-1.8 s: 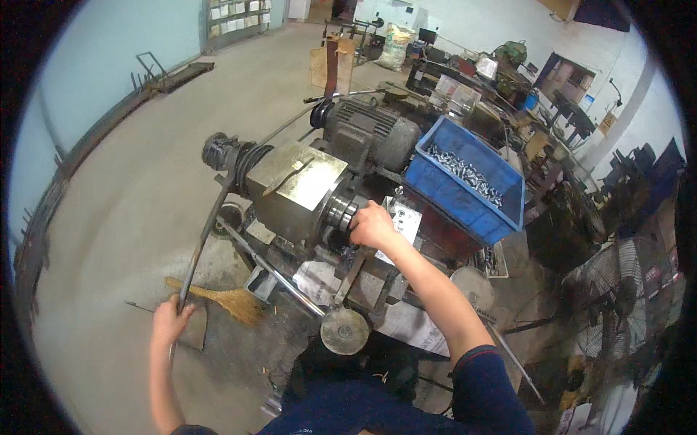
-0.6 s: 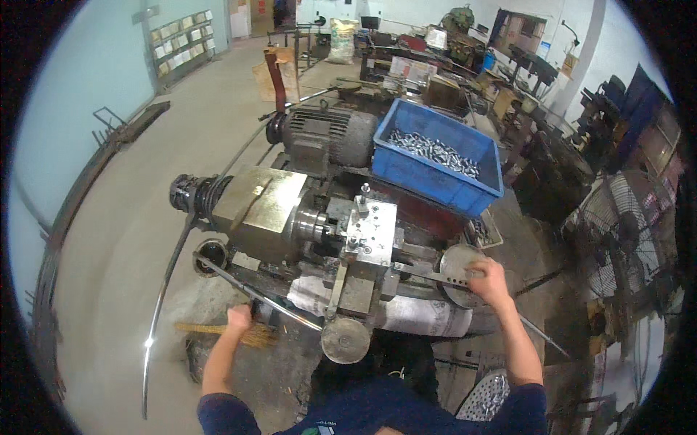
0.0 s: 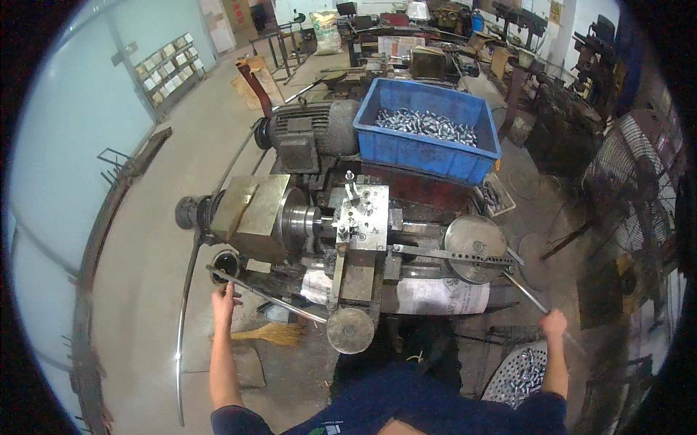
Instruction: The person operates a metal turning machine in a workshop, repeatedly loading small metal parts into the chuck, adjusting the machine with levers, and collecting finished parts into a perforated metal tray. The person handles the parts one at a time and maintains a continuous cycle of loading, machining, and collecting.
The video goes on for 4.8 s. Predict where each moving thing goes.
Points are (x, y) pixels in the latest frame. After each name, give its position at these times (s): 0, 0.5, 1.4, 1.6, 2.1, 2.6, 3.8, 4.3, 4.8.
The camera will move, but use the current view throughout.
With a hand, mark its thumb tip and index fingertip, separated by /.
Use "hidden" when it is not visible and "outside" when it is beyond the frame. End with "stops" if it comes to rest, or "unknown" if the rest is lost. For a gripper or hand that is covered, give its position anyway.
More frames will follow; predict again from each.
long curved steel clamping lever: (183, 313) (183, 313) (183, 313) (183, 313) (183, 313) (186, 315) (205, 306) hidden hidden
steel feed lever on large disc: (544, 311) (492, 337) (555, 294) stops
small shiny metal part: (326, 223) (326, 223) (326, 223) (326, 223) (326, 223) (324, 222) (372, 143) hidden hidden
left hand: (233, 282)/(235, 287) (239, 274)/(244, 279) (256, 303)/(250, 301) (278, 306)/(268, 307) (277, 316)/(266, 310) (192, 331)/(181, 324) (216, 330)/(205, 331) (298, 294)/(297, 286) (301, 286)/(297, 282)
right hand: (543, 319)/(550, 314) (484, 370)/(487, 368) (520, 309)/(535, 285) (507, 332)/(514, 317) (497, 285)/(498, 269) (331, 235)/(329, 226) (377, 177)/(371, 161) (516, 301)/(520, 287) (513, 364)/(518, 360)

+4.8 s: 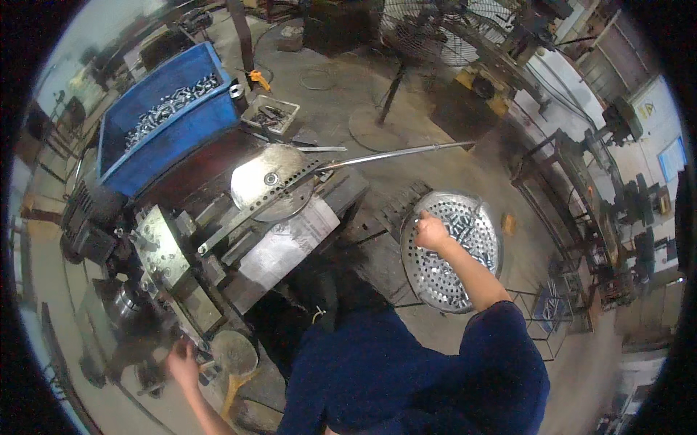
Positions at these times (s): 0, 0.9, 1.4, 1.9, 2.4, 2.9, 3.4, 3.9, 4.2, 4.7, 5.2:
steel feed lever on large disc: (405, 152) (405, 152) (405, 152) (405, 152) (405, 152) (400, 152) (378, 222) (361, 244) (397, 190) (400, 152) (400, 152)
sliding carriage with shiny tool block: (161, 248) (161, 248) (161, 248) (161, 248) (161, 248) (161, 248) (150, 263) (151, 262) (153, 260) (157, 249) (157, 249)
small shiny metal part: (418, 221) (165, 269) (143, 285) (140, 284) (140, 291) stops
left hand: (188, 344)/(184, 343) (162, 422)/(154, 419) outside outside (198, 398)/(195, 398) (203, 386)/(196, 386) (160, 376)/(167, 374) (162, 376)/(167, 376) (160, 377)/(170, 377) (206, 374)/(202, 379) (216, 371)/(208, 374)
right hand: (420, 237)/(422, 230) (198, 276)/(177, 272) (154, 289)/(152, 284) (147, 290)/(151, 279) (187, 251)/(175, 242) (388, 161)/(382, 148) (408, 250)/(410, 245) (391, 277)/(388, 270) (418, 201)/(414, 182) (378, 212)/(372, 185) (338, 205)/(329, 189)

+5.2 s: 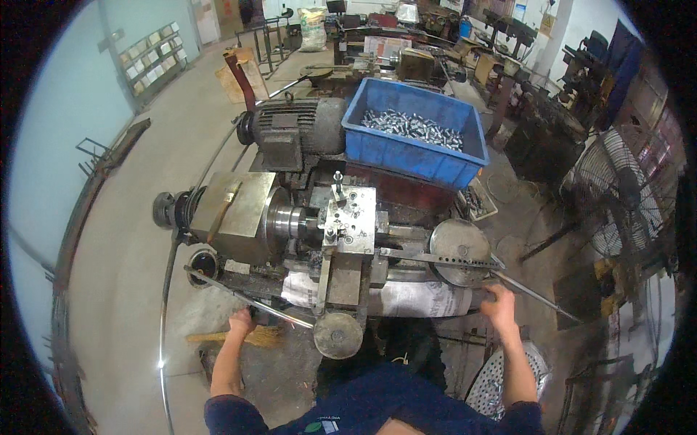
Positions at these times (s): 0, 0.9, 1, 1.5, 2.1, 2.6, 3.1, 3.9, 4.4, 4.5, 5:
long curved steel clamping lever: (163, 318) (153, 316) (154, 313) (188, 303) hidden hidden hidden (181, 349) (187, 330) (186, 325) (152, 318)
small shiny metal part: (310, 224) (307, 225) (308, 222) (322, 213) hidden hidden hidden hidden hidden hidden hidden
small shiny metal part: hidden hidden hidden hidden hidden (511, 355) (473, 320) (339, 285) (310, 221) stops
left hand: (258, 318)/(248, 313) (149, 333)/(146, 335) (153, 334)/(150, 336) (199, 352)/(189, 351) (279, 293)/(282, 281) (279, 295)/(281, 284) (313, 297)/(316, 292) (339, 294)/(332, 287) (195, 360)/(182, 357) (205, 362)/(192, 361) (147, 342)/(143, 342)
right hand: (485, 302)/(487, 288) (313, 235)/(314, 231) (313, 235)/(316, 231) (327, 223)/(333, 215) (461, 279)/(458, 259) (502, 368)/(504, 362) (475, 340)/(473, 325) (356, 310)/(346, 296) (318, 231)/(319, 226) (317, 234)/(313, 228) (317, 238)/(318, 233)

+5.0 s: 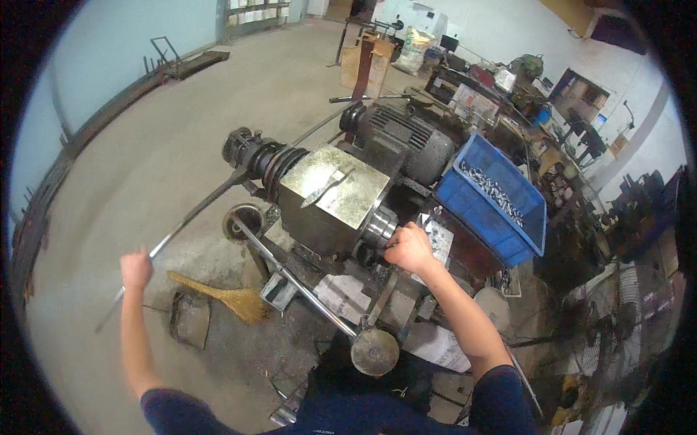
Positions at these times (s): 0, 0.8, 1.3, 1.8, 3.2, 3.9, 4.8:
long curved steel clamping lever: (167, 239) (174, 241) (174, 241) (174, 241) (174, 241) (179, 248) (219, 254)
steel feed lever on large disc: (525, 383) (525, 383) (502, 397) (463, 397) (529, 383) stops
sliding carriage with shiny tool block: (433, 245) (433, 245) (409, 245) (410, 242) (433, 250) stops
left hand: (145, 259)/(142, 257) (260, 283)/(258, 276) (250, 239)/(248, 245) (264, 238)/(264, 244) (271, 293)/(260, 287) (174, 268)/(163, 257) (210, 296)/(193, 285)
right hand: (392, 253)/(392, 249) (495, 343)/(499, 329) (497, 404)/(500, 404) (440, 424)/(442, 421) (484, 378)/(491, 367) (394, 253)/(393, 247) (403, 252)/(408, 246)

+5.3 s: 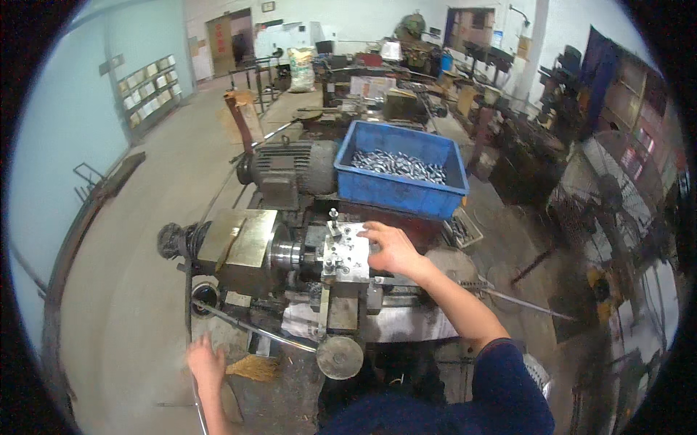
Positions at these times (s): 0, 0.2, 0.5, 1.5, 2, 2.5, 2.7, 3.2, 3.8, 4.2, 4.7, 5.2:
long curved steel clamping lever: (188, 337) (188, 342) (187, 349) (186, 376) (186, 376) (186, 376) (187, 371) (160, 351) (164, 347) stops
steel feed lever on large disc: (531, 306) (531, 306) (531, 306) (531, 306) (531, 306) (531, 306) (531, 306) (531, 306) (531, 306) (531, 301) (503, 337) (469, 353)
small shiny metal part: hidden hidden hidden (450, 317) (362, 324) (317, 256) (309, 256) (311, 258) (304, 258) stops
left hand: (221, 349)/(207, 335) (268, 329)/(262, 313) (294, 325)/(291, 316) (354, 312)/(348, 306) (361, 320)/(360, 332) (232, 334)/(223, 317) (194, 386)/(185, 384) (167, 382)/(162, 381) (232, 343)/(224, 339) (240, 344)/(234, 336) (217, 315)/(222, 321) (222, 310)/(228, 319)
right hand: (377, 256)/(364, 232) (458, 292)/(453, 276) (520, 367)/(522, 361) (454, 342)/(450, 322) (379, 341)/(365, 331) (331, 273)/(324, 264) (318, 267)/(313, 260) (317, 270)/(316, 265) (377, 281)/(370, 268) (498, 305)/(502, 297) (505, 352)/(510, 347) (463, 383)/(466, 378)

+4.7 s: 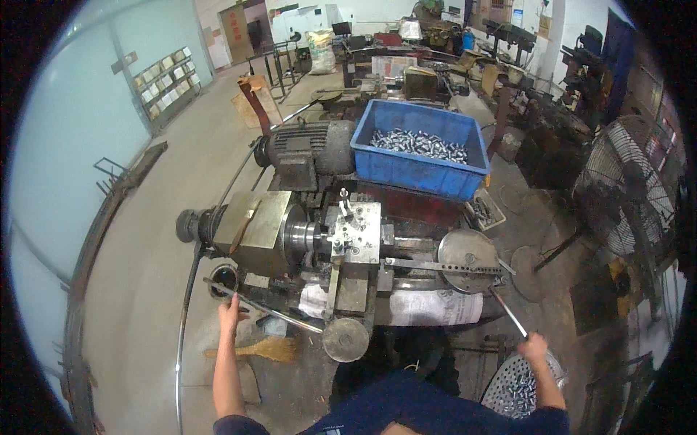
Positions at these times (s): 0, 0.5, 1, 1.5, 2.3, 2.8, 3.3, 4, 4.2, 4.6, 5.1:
long curved steel clamping lever: (180, 330) (180, 330) (180, 330) (180, 330) (180, 330) (180, 331) (205, 328) hidden hidden hidden (204, 348)
steel feed lever on large disc: (521, 328) (484, 343) (532, 318) (550, 292) stops
small shiny metal part: (320, 236) (320, 236) (320, 236) (320, 236) (320, 236) (314, 237) (338, 233) hidden hidden hidden hidden
small shiny metal part: hidden hidden hidden hidden hidden hidden hidden hidden hidden (510, 379) (486, 321)
left hand: (236, 295)/(240, 300) (240, 289)/(246, 298) (244, 291)/(248, 299) (270, 321)/(257, 317) (277, 332)/(268, 328) (182, 338)/(174, 337) (221, 355)/(206, 354) (285, 312)/(280, 296) (298, 302)/(299, 297) (293, 306)/(295, 299) (338, 298)/(336, 290)
right hand: (521, 344)/(527, 340) (475, 374)/(479, 368) (532, 327)/(542, 316) (488, 341)/(495, 322) (459, 289)/(457, 274) (324, 249)/(324, 243) (345, 239)/(344, 230) (475, 289)/(472, 273) (535, 362)/(538, 356) (510, 381)/(515, 379) (483, 338)/(484, 325)

